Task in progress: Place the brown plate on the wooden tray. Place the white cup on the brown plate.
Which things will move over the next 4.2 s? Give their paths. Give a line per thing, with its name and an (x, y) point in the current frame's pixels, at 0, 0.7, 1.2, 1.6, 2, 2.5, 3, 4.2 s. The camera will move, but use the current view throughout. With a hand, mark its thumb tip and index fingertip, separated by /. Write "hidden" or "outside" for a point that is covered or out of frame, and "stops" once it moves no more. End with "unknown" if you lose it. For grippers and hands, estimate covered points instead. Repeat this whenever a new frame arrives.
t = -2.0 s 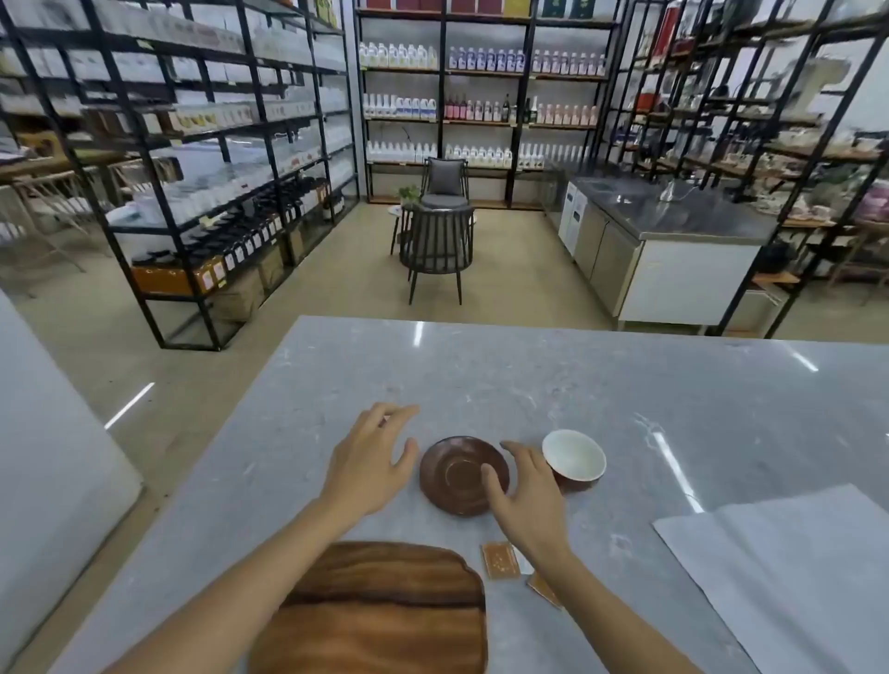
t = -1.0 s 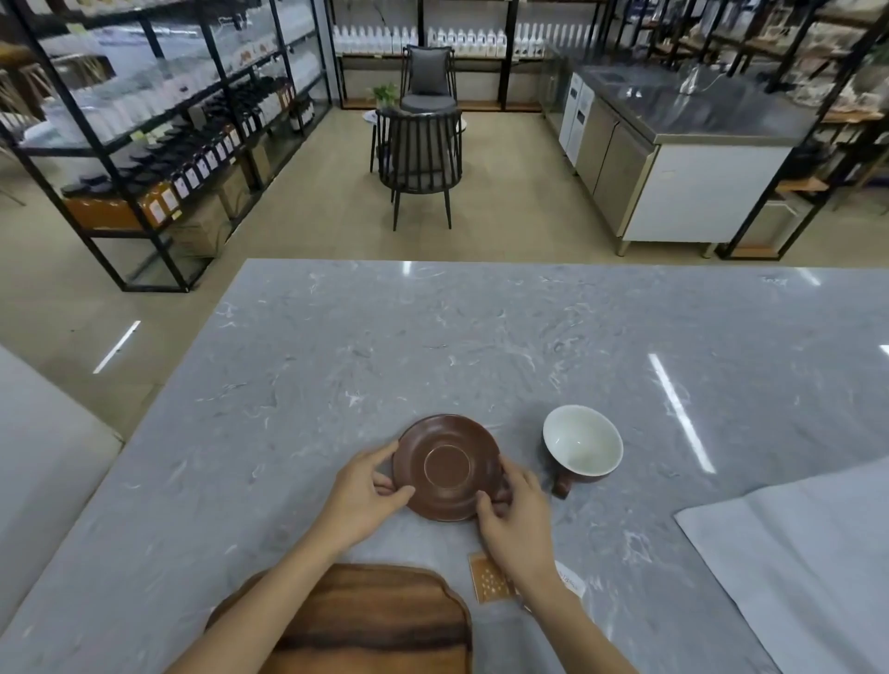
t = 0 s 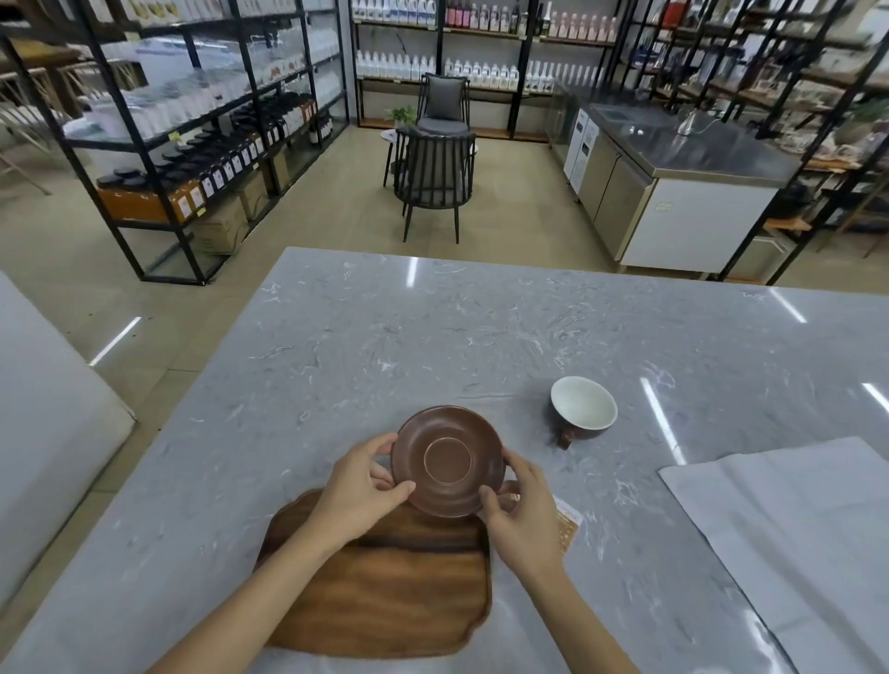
brown plate: (447, 461) (400, 542) (396, 553) (397, 551) (395, 555) (390, 566) stops
left hand: (414, 485)/(396, 431) (356, 578)/(340, 513) (350, 595)/(331, 529) (350, 596)/(331, 529) (336, 543)/(328, 502) (495, 442)/(491, 409) (564, 405)/(554, 367) (549, 418)/(549, 377)
right hand: (485, 491)/(498, 447) (442, 579)/(452, 524) (441, 591)/(453, 536) (443, 585)/(456, 534) (467, 567)/(468, 532) (579, 491)/(568, 479) (576, 431)/(554, 437) (552, 443)/(539, 445)

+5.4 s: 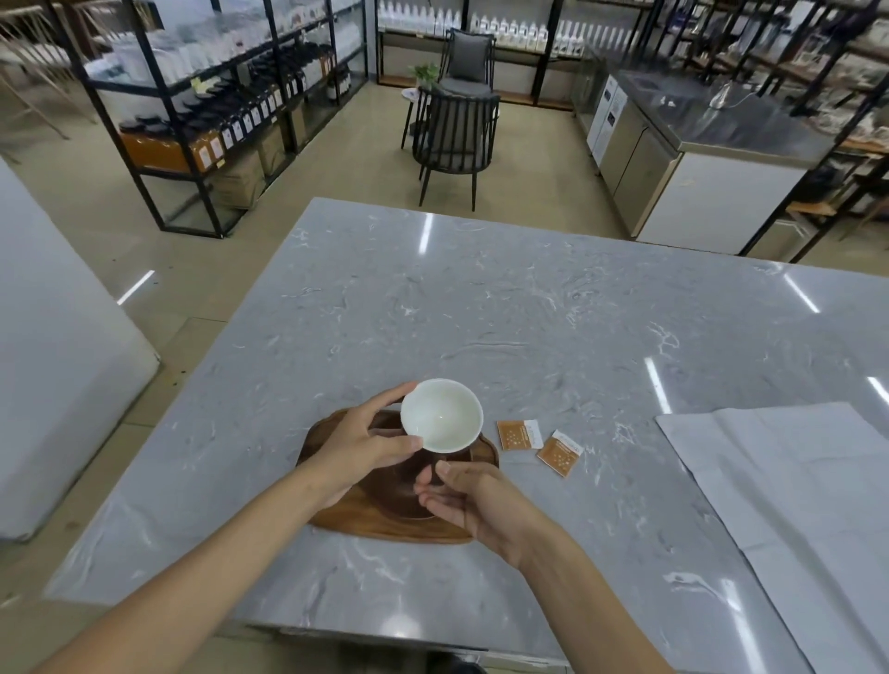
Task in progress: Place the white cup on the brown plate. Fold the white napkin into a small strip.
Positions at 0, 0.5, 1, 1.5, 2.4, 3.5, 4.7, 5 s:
white cup with brown outside: (442, 417) (423, 438) (420, 447) stops
left hand: (425, 443)/(421, 383) (406, 467)/(400, 407) (400, 475)/(396, 410) (394, 476)/(374, 415) (405, 482)/(393, 423) (396, 460)/(382, 402) outside outside
right hand: (434, 463)/(414, 479) (416, 489)/(394, 501) (414, 495)/(392, 509) (476, 449)/(475, 444) (458, 461)/(453, 434) (471, 466)/(476, 435) outside/(887, 648) outside/(885, 639)

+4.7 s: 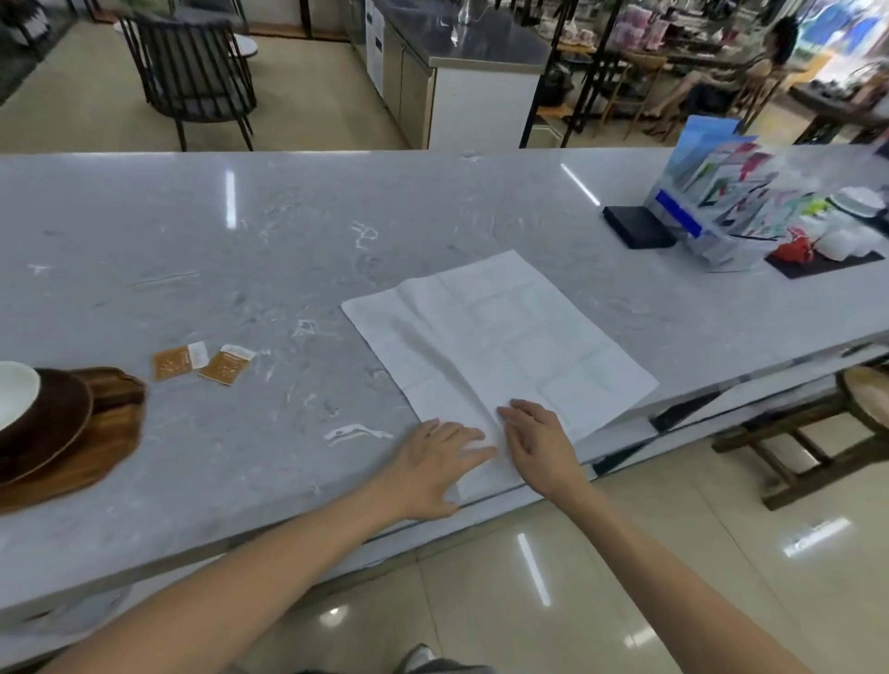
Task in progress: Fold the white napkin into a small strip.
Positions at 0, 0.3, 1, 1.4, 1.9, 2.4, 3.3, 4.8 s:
white napkin: (493, 354) (493, 354) (492, 354) (452, 361) (435, 354) (420, 341) (423, 375) (427, 316)
left hand: (456, 504)/(488, 449) (425, 489)/(477, 464) (444, 448)/(469, 438) (356, 397)/(357, 412) (285, 351)/(299, 343) (300, 277)/(295, 303) (311, 309)/(312, 301) (312, 258)/(312, 250)
right hand: (513, 431)/(504, 419) (522, 430)/(505, 414) (521, 457)/(501, 419) (582, 459)/(561, 424) (619, 342)/(618, 356) (552, 275)/(557, 300) (521, 307)/(519, 300) (536, 251)/(539, 250)

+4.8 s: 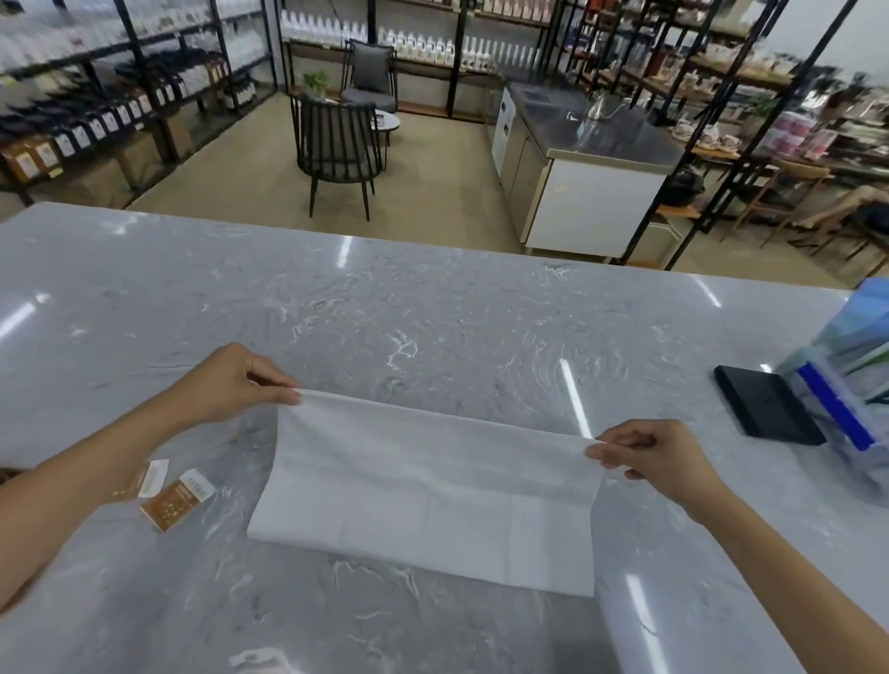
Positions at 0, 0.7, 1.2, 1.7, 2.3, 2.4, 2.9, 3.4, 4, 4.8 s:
white napkin: (431, 489) (461, 386) (448, 456) (451, 406) (447, 558) (440, 561) (435, 597) stops
left hand: (297, 402)/(302, 390) (285, 332)/(289, 322) (277, 375)/(287, 361) (288, 426)/(297, 416) (259, 668)/(250, 650) outside/(238, 658) outside (339, 622)/(344, 596) (339, 554)/(315, 490) (349, 540)/(301, 506)
right hand: (593, 454)/(599, 448) (639, 381)/(645, 376) (631, 421)/(618, 409) (631, 434)/(624, 425) (634, 649)/(621, 639) (633, 652)/(621, 642) outside (513, 628)/(507, 598) (511, 547)/(514, 496) (564, 517)/(562, 496)

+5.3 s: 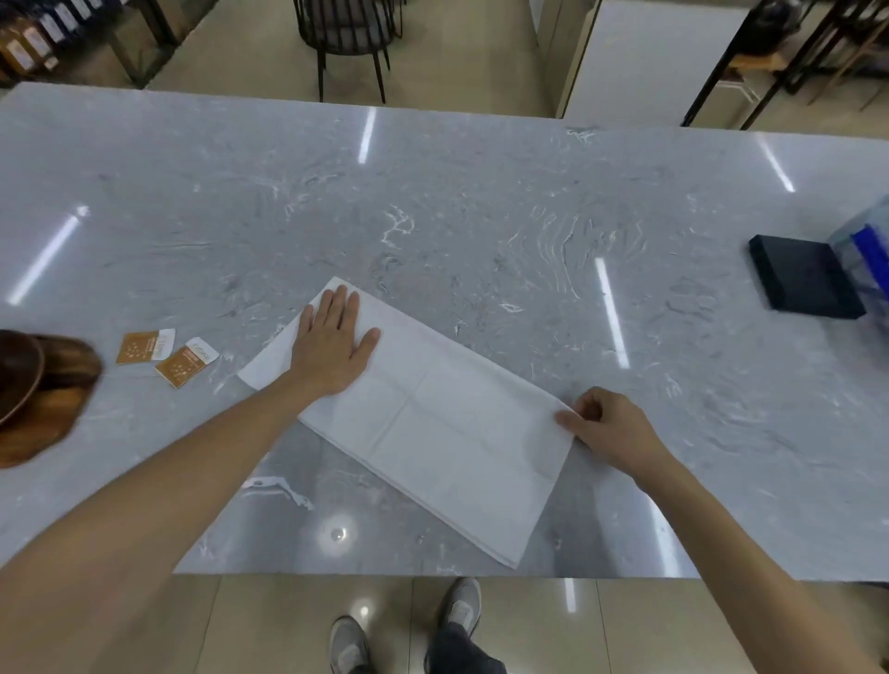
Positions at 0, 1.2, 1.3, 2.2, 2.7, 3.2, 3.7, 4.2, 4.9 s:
white napkin: (411, 406) (418, 376) (406, 376) (329, 433) (362, 401) (394, 381) stops
left hand: (371, 329)/(349, 294) (405, 492)/(417, 486) (379, 487)/(390, 476) (254, 370)/(242, 367) (290, 320)/(290, 327) (327, 330)/(327, 330) (329, 330)/(325, 329) (334, 326)/(321, 317) (361, 391)/(337, 343)
right hand: (560, 417)/(578, 425) (560, 433)/(556, 422) (555, 434)/(548, 422) (476, 395)/(477, 393) (466, 343)/(462, 350) (461, 330)/(462, 329) (467, 328)/(465, 330) (458, 322)/(472, 322) (420, 384)/(454, 344)

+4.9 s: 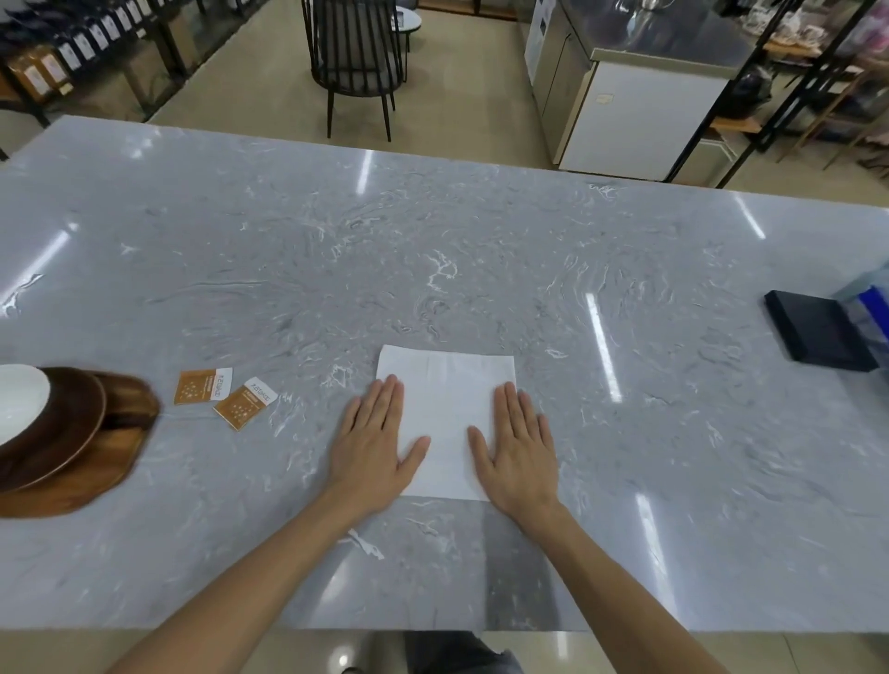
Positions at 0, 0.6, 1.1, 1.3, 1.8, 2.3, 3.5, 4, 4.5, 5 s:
white napkin: (443, 422) (443, 422) (441, 433) (431, 451) (431, 476) (462, 451) (468, 434) (465, 433) (465, 438) (453, 436)
left hand: (422, 436)/(394, 386) (428, 381)/(420, 340) (419, 396)/(398, 353) (399, 419)/(369, 379) (452, 412)/(489, 381) (452, 380)/(458, 370) (409, 457)/(412, 449) (447, 420)/(435, 374) (442, 409)/(452, 366) (463, 470)/(466, 445)
right hand: (479, 429)/(507, 389) (484, 392)/(505, 359) (485, 406)/(501, 368) (501, 456)/(526, 422) (511, 483)/(528, 487) (555, 426)/(550, 419) (554, 490)/(543, 471) (491, 433)/(507, 391) (514, 473)/(521, 426) (500, 515)/(493, 477)

